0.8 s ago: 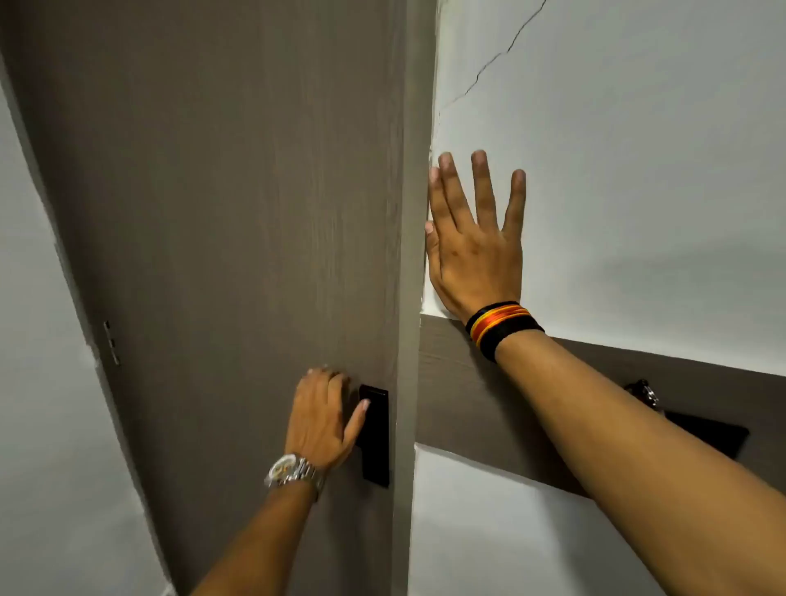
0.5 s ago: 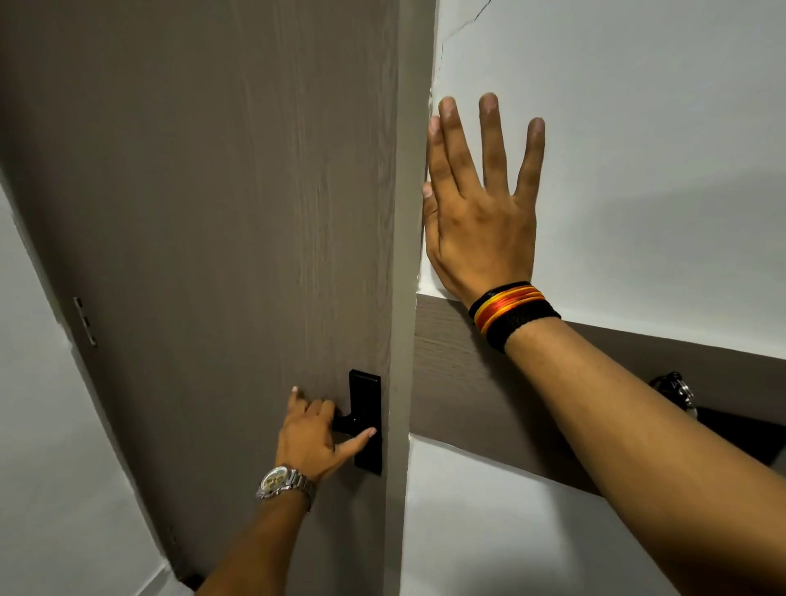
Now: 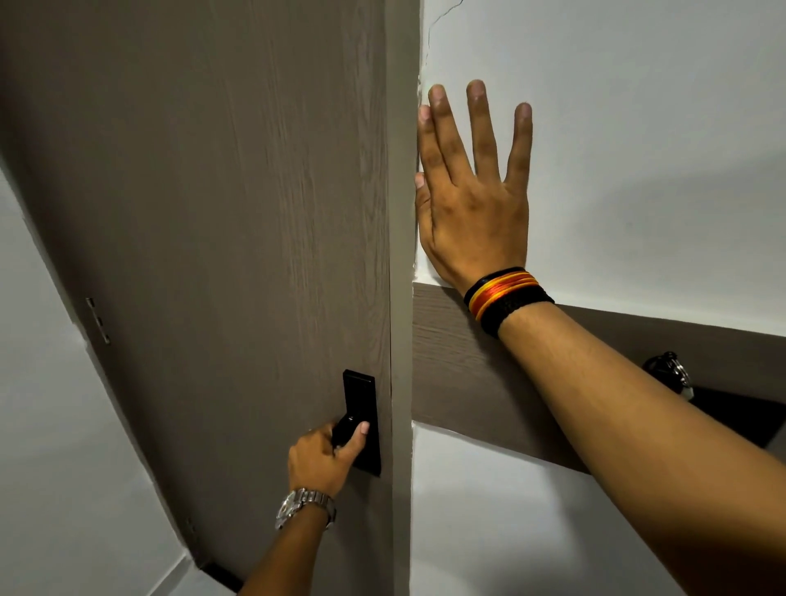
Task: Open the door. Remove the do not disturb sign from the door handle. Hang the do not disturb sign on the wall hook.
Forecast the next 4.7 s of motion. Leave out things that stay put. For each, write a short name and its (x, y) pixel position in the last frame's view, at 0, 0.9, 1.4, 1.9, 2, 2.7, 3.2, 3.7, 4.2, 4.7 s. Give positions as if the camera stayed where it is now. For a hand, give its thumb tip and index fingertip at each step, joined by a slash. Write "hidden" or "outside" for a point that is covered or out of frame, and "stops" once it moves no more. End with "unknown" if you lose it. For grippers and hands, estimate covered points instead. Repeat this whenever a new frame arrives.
brown wooden door with black lever handle: (239, 276) (160, 299) (34, 379) outside outside outside (152, 291) (210, 259) (227, 259) (227, 248)
white do not disturb sign: hidden (314, 555) outside outside outside (228, 447) (446, 165) (494, 189) (500, 186) (505, 186)
left hand: (366, 425)/(341, 453) (240, 563)/(224, 532) outside/(105, 585) outside outside outside (205, 595)/(174, 568) (327, 476)/(287, 457) (364, 429)/(314, 427) (377, 414)/(330, 413)
right hand: (424, 172)/(439, 102) (354, 414)/(353, 409) outside/(196, 594) outside outside (216, 453)/(224, 460) (411, 58)/(453, 153) (479, 164)/(496, 165) (443, 162)/(500, 149) (451, 159)/(502, 146)

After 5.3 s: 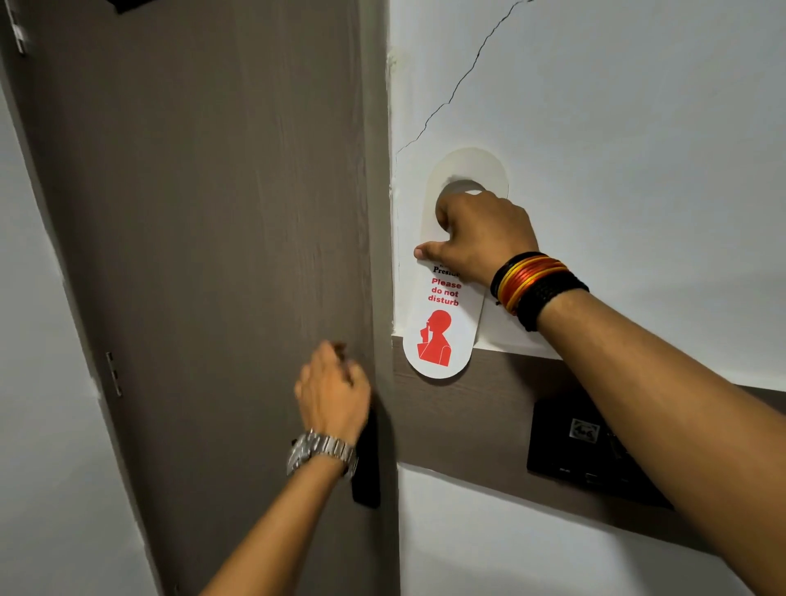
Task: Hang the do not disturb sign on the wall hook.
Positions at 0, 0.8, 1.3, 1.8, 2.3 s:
white do not disturb sign: (452, 264) (526, 330) outside outside hidden
left hand: (353, 360)/(344, 349) (484, 342)/(483, 343) outside outside outside
right hand: (414, 242)/(449, 231) (574, 341)/(565, 352) outside unknown

